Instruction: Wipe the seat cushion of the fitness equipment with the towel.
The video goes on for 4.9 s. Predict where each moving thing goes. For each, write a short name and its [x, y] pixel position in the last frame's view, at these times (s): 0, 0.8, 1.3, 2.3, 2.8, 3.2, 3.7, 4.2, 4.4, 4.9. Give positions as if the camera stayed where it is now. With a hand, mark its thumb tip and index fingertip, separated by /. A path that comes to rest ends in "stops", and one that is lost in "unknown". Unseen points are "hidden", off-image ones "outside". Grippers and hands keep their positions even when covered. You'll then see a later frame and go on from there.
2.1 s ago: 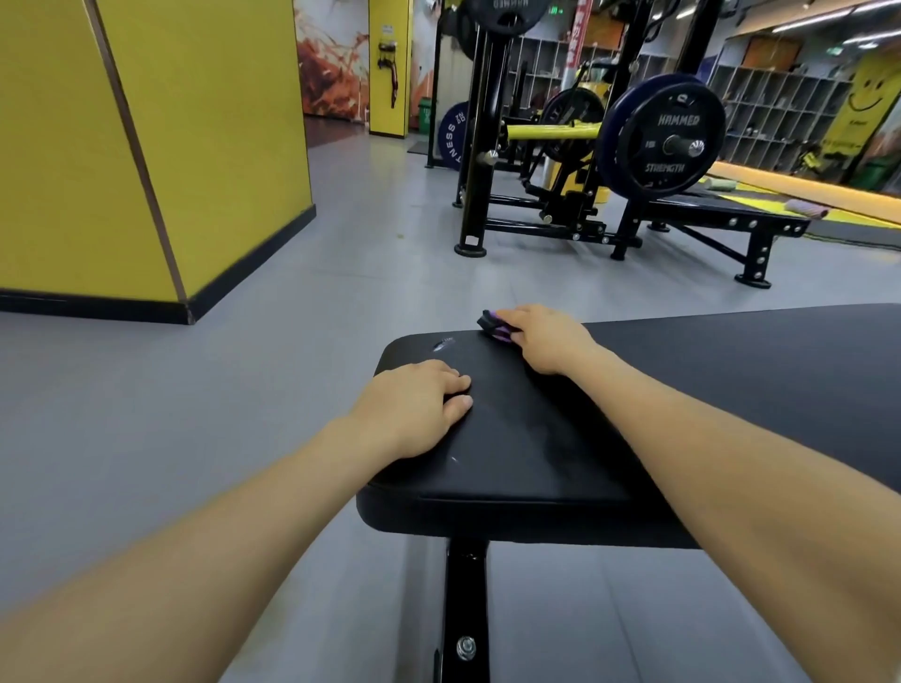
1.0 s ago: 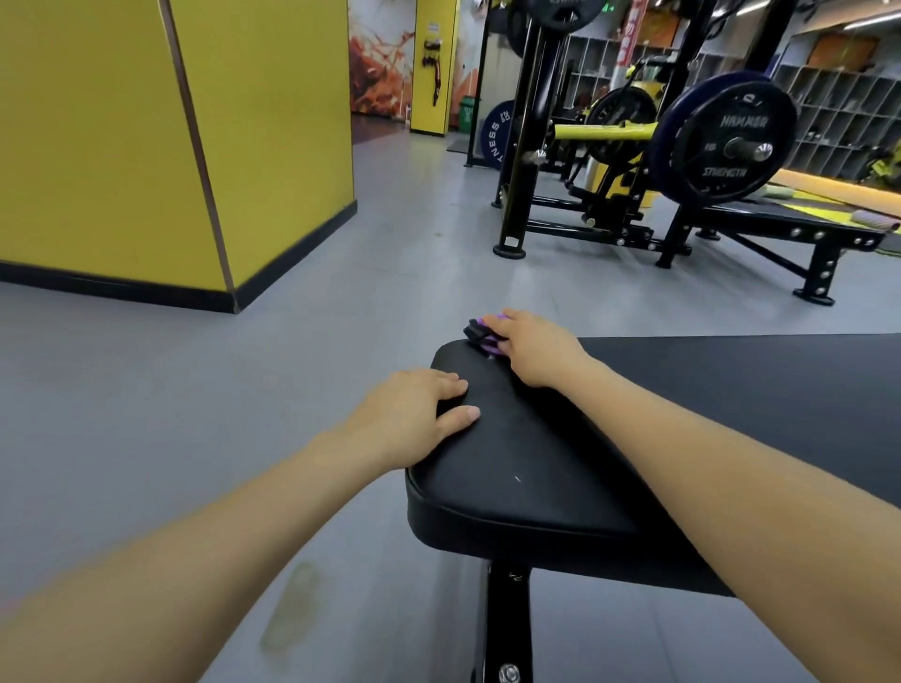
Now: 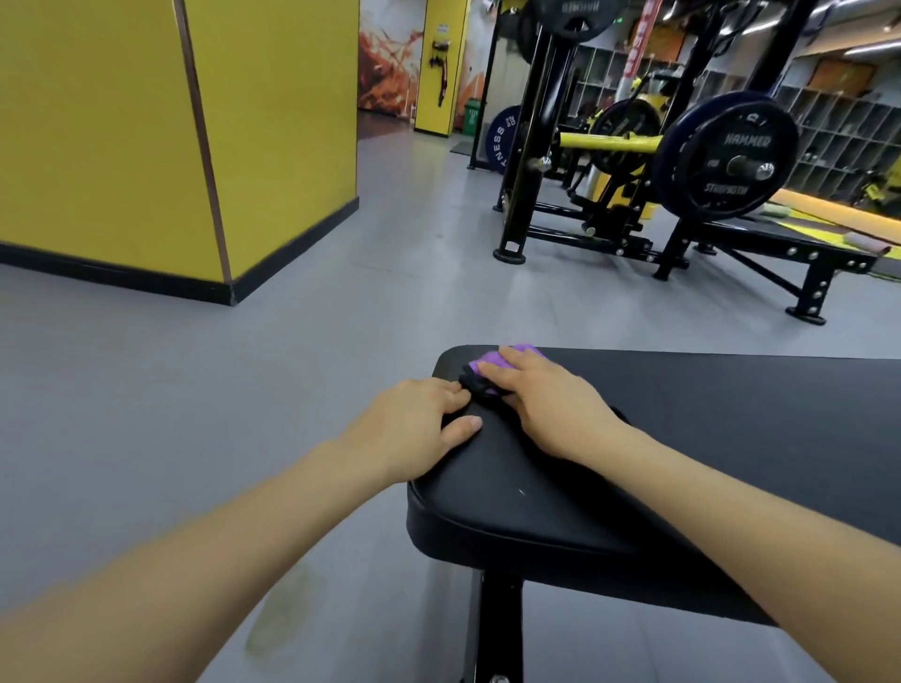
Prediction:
purple and black towel: [493, 369] [462, 342] [461, 344] [489, 373] [468, 386] [499, 440] [504, 468] [603, 504] [536, 469] [664, 508]
left hand: [478, 415]/[474, 388] [481, 412]/[475, 388] [479, 412]/[475, 386] [458, 475]/[449, 440] [457, 471]/[449, 439] [456, 474]/[446, 440] [400, 482]/[426, 462] [441, 476]/[464, 457] [442, 481]/[465, 463] [498, 489]/[521, 476]
right hand: [499, 383]/[471, 347] [475, 346]/[453, 322] [475, 350]/[454, 326] [501, 393]/[472, 359] [484, 403]/[446, 367] [512, 463]/[461, 420] [529, 541]/[469, 510] [675, 582]/[577, 556] [528, 533]/[485, 496] [645, 568]/[630, 544]

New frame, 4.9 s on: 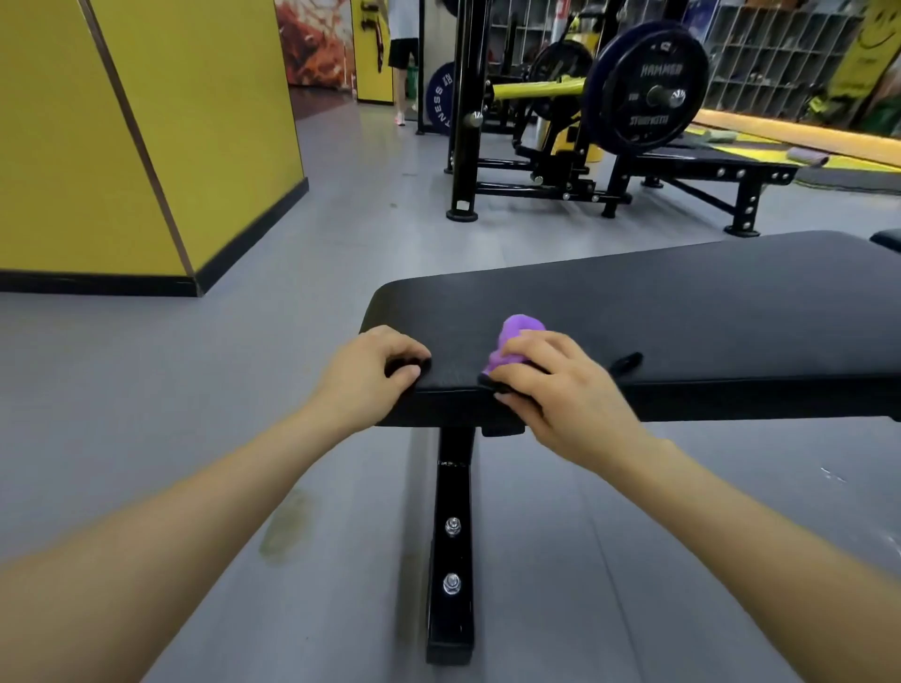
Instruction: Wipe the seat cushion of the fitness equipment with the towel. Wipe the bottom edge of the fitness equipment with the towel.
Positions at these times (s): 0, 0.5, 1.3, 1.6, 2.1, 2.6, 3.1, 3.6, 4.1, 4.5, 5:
purple and black towel: [515, 348] [622, 350] [748, 347] [864, 358] outside outside outside outside outside outside outside
left hand: [411, 364]/[429, 354] [475, 363]/[490, 357] [646, 362]/[655, 349] [723, 371]/[734, 358] [864, 371]/[877, 358] [847, 367]/[875, 358] outside outside outside outside [827, 352]/[847, 341]
right hand: [503, 385]/[500, 379] [636, 385]/[615, 383] [766, 390]/[729, 382] [879, 406]/[831, 400] outside outside outside outside outside outside outside

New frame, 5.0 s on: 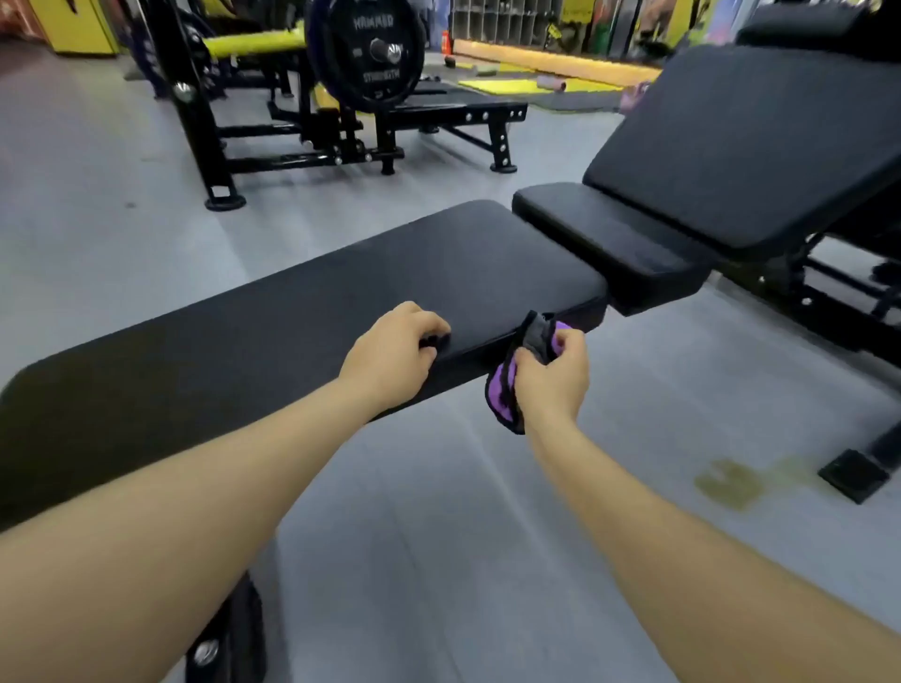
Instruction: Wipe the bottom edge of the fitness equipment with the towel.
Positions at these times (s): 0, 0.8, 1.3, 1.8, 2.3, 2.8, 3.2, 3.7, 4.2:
purple and black towel: [517, 375] [92, 562] outside outside outside outside outside outside outside
left hand: [431, 341]/[448, 325] outside/[64, 463] outside outside outside outside outside outside outside
right hand: [529, 351]/[540, 334] [122, 522]/[131, 508] outside outside outside outside outside outside outside/[730, 10]

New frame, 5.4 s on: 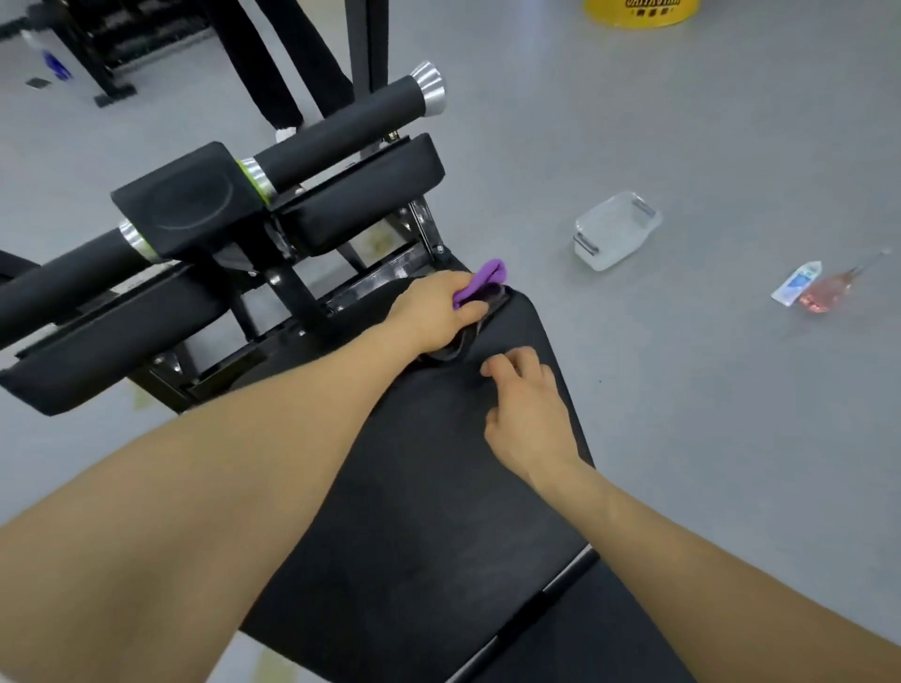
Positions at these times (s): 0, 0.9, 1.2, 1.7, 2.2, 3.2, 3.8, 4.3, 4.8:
purple and black towel: [476, 299] [180, 529] [149, 661] outside outside outside outside outside hidden
left hand: [485, 302]/[474, 303] [161, 531]/[171, 515] [126, 619]/[138, 620] [287, 678]/[301, 649] outside outside outside outside unknown
right hand: [507, 403]/[486, 363] [316, 572]/[315, 506] [320, 629]/[322, 561] [422, 682]/[411, 620] outside outside outside outside unknown

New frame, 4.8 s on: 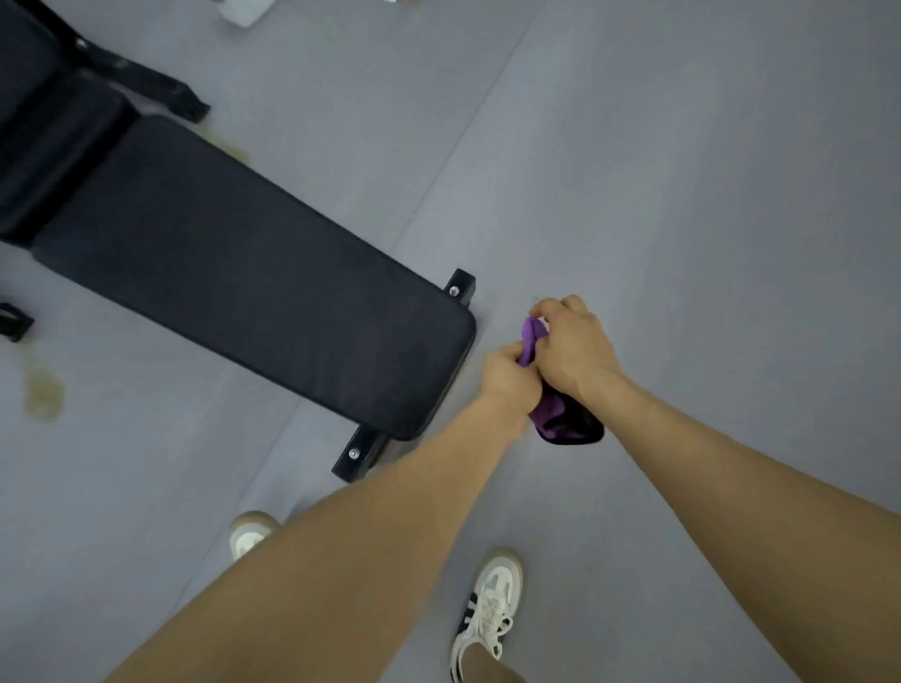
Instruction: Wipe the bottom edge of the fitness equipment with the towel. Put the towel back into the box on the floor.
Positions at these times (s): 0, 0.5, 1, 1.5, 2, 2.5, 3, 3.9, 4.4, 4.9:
purple and black towel: [553, 394] outside outside outside outside outside outside outside outside outside
left hand: [541, 368]/[551, 367] outside outside outside outside outside outside outside outside outside
right hand: [545, 327]/[533, 310] outside outside outside outside outside outside outside outside outside

